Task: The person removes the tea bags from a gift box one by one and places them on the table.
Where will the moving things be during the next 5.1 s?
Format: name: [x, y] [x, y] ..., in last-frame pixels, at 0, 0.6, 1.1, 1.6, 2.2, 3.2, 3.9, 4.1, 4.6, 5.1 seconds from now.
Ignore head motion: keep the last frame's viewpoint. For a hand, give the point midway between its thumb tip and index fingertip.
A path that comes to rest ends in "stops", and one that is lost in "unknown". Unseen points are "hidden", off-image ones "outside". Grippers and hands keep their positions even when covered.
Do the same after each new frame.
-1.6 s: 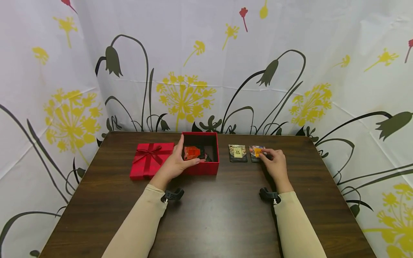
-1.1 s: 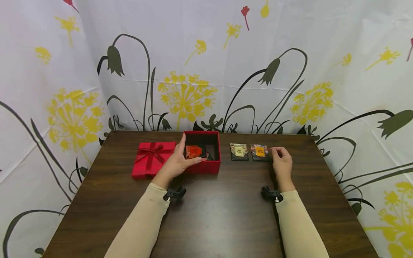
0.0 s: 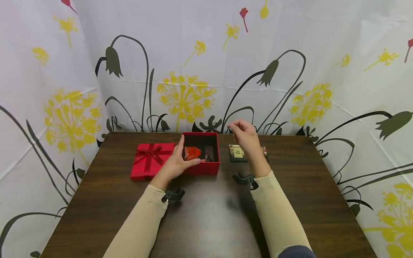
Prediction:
red-orange tea bag: [194, 153] [194, 153] [194, 153] [194, 153] [194, 153] [190, 155] [190, 153] [191, 151] [192, 149] [194, 141]
right hand: [221, 126] [201, 125] [193, 134] [191, 136] [186, 143] [184, 145] [185, 148] [184, 146] [186, 144] [188, 139]

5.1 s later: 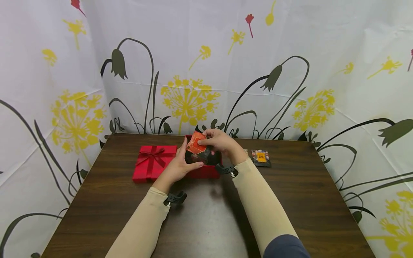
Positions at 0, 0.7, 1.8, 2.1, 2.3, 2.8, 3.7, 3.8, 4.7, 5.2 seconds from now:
red-orange tea bag: [198, 144] [209, 135] [255, 142] [268, 148] [277, 149] [291, 156] [285, 159] stops
right hand: [191, 142] [206, 136] [249, 144] [262, 149] [271, 151] [282, 157] [280, 158] [280, 158] [275, 161] [276, 161]

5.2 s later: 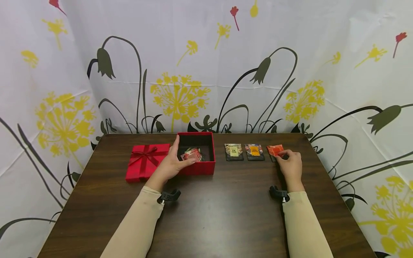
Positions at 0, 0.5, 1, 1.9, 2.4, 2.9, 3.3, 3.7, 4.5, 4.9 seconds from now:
right hand: [269, 155] [269, 154] [269, 154] [269, 146] [241, 139] [217, 137] [202, 137] [195, 135] [183, 141] [180, 147]

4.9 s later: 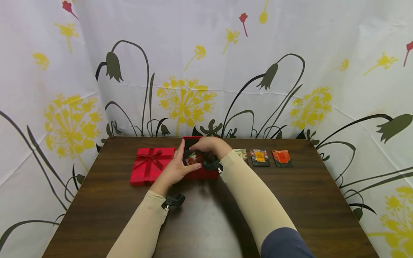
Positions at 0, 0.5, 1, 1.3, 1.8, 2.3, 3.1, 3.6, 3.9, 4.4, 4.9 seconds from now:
pink tea bag: [193, 160] [194, 160] [193, 158] [194, 155] [195, 152] [196, 147] [202, 142] [216, 152] [230, 159] [244, 177] [243, 183]
right hand: [185, 150] [187, 156] [186, 156] [186, 151] [187, 147] [185, 144] [193, 137] [209, 144] [223, 150] [236, 166] [234, 173]

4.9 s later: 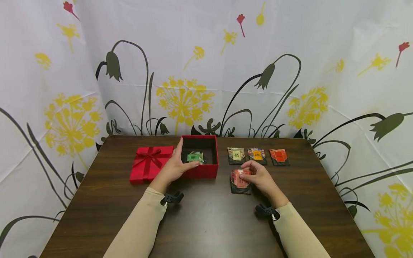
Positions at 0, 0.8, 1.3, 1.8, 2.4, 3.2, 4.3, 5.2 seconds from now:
right hand: [232, 171] [230, 176] [229, 177] [238, 165] [242, 161] [214, 139] [190, 143] [188, 150]

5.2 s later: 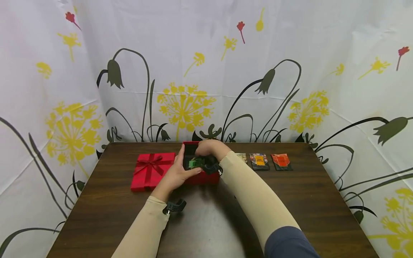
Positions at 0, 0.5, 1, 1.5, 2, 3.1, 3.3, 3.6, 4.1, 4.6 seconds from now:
green tea bag: [196, 163] [195, 164] [195, 166] [195, 167] [194, 165] [199, 151] [202, 151] [206, 149] [214, 151] [238, 163]
right hand: [190, 156] [187, 157] [189, 162] [190, 166] [188, 165] [193, 149] [195, 149] [199, 151] [209, 154] [234, 161]

